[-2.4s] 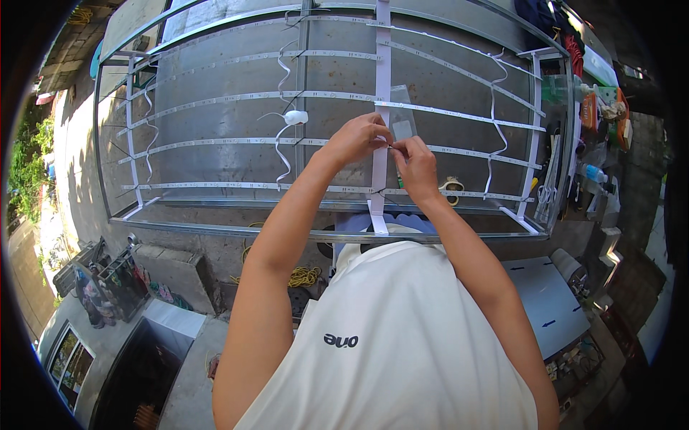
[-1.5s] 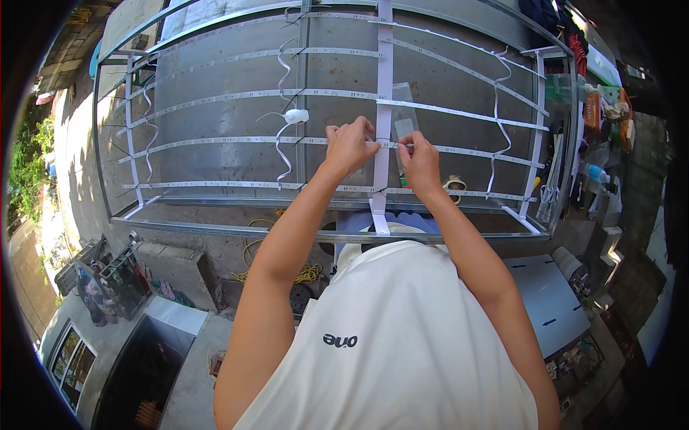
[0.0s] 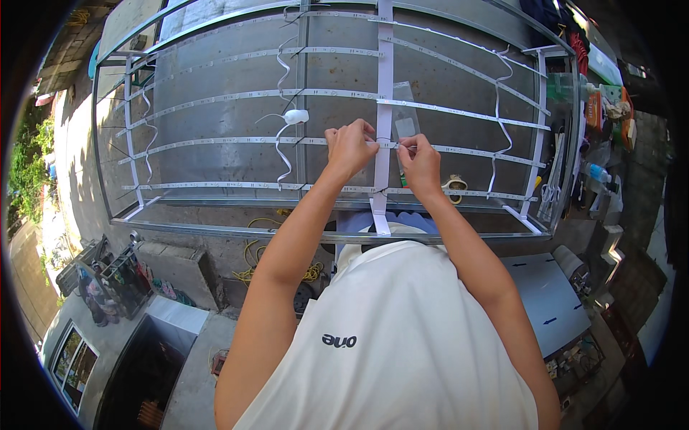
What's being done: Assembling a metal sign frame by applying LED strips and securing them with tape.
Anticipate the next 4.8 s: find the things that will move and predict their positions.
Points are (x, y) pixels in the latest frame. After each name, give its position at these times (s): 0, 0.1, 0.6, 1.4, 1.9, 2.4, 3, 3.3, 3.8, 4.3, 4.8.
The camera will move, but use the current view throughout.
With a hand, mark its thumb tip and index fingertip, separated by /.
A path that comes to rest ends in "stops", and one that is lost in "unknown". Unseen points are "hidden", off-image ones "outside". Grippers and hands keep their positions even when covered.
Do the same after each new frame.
right hand: (402, 147)/(405, 144) (402, 146)/(404, 145) (408, 158)/(412, 157) (397, 144)/(396, 148) (415, 162)/(414, 164) (409, 157)/(411, 155) (402, 150)/(404, 148) (401, 152)/(404, 150) (396, 153)/(401, 152) (392, 148)/(398, 149) (402, 152)/(407, 150)

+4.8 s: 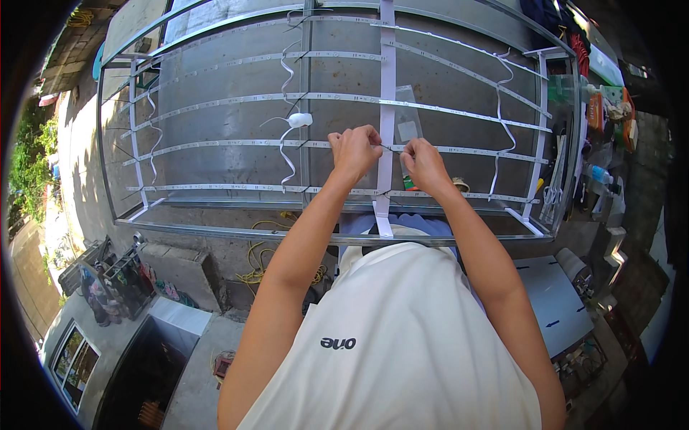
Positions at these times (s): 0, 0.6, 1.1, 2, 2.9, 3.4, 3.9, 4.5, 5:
white LED strip: (332, 144) (332, 145) (330, 145) (334, 145) (361, 149) (355, 149) (329, 144) stops
left hand: (379, 151)/(376, 144) (381, 149)/(380, 145) (382, 147)/(378, 142) (378, 154)/(378, 141) (516, 158)/(527, 141) (507, 170)/(517, 152) (447, 139)/(442, 137) (449, 151)/(445, 150) (448, 158)/(446, 152)
right hand: (404, 155)/(409, 154) (387, 149)/(392, 152) (380, 145)/(384, 150) (498, 168)/(494, 166) (570, 180)/(568, 174) (532, 177)/(533, 164) (523, 176)/(527, 158) (527, 178)/(528, 162) (527, 180)/(528, 164)

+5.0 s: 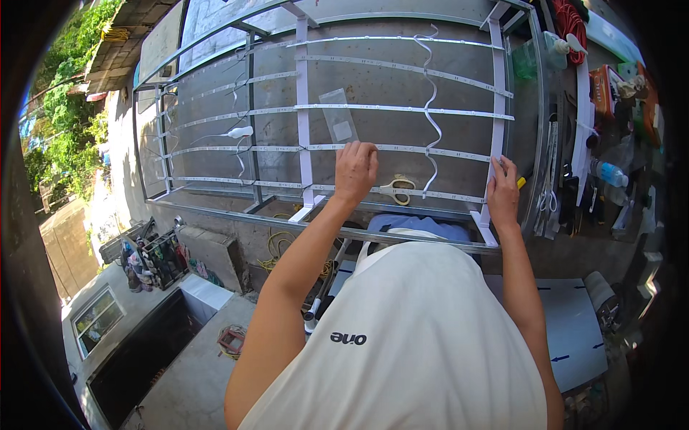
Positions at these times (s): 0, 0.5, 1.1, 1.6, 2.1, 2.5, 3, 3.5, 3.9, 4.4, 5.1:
black zip tie: hidden hidden hidden hidden hidden hidden (360, 173) (353, 158) (353, 151) (361, 153) (371, 166)
left hand: (374, 154)/(374, 147) (361, 160)/(350, 162) (359, 178)/(363, 172) (358, 180)/(357, 178) (362, 178)/(365, 173) (362, 183)/(362, 179) (357, 164)/(353, 156) (352, 153)/(343, 152) (357, 145)/(345, 149) (362, 150)/(352, 150) (369, 163)/(368, 159)

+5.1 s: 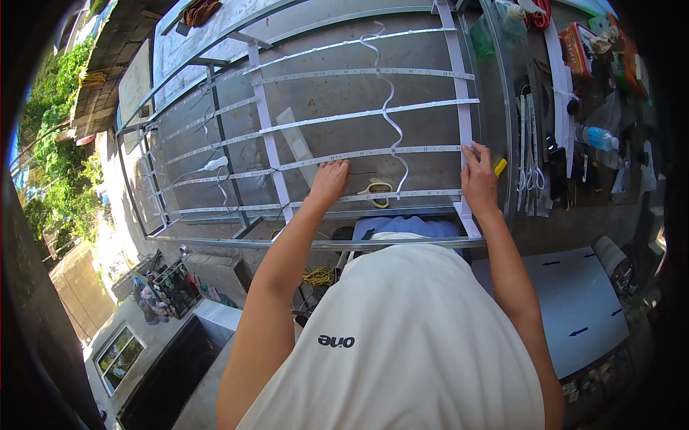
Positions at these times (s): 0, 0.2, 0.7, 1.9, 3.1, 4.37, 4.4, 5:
black zip tie: (348, 173) (346, 184) (428, 168) (464, 151) (555, 149) (524, 148) (525, 145) (481, 138)
left hand: (346, 171)/(343, 167) (348, 186)/(353, 182) (433, 162)/(436, 156) (461, 152)/(455, 150) stops
right hand: (467, 165)/(465, 147) (468, 166)/(465, 147) (468, 163)/(471, 148) (471, 150)/(473, 149) (557, 154)/(553, 143) (530, 148)/(529, 138) (530, 147)/(529, 136) (479, 136)/(476, 129)

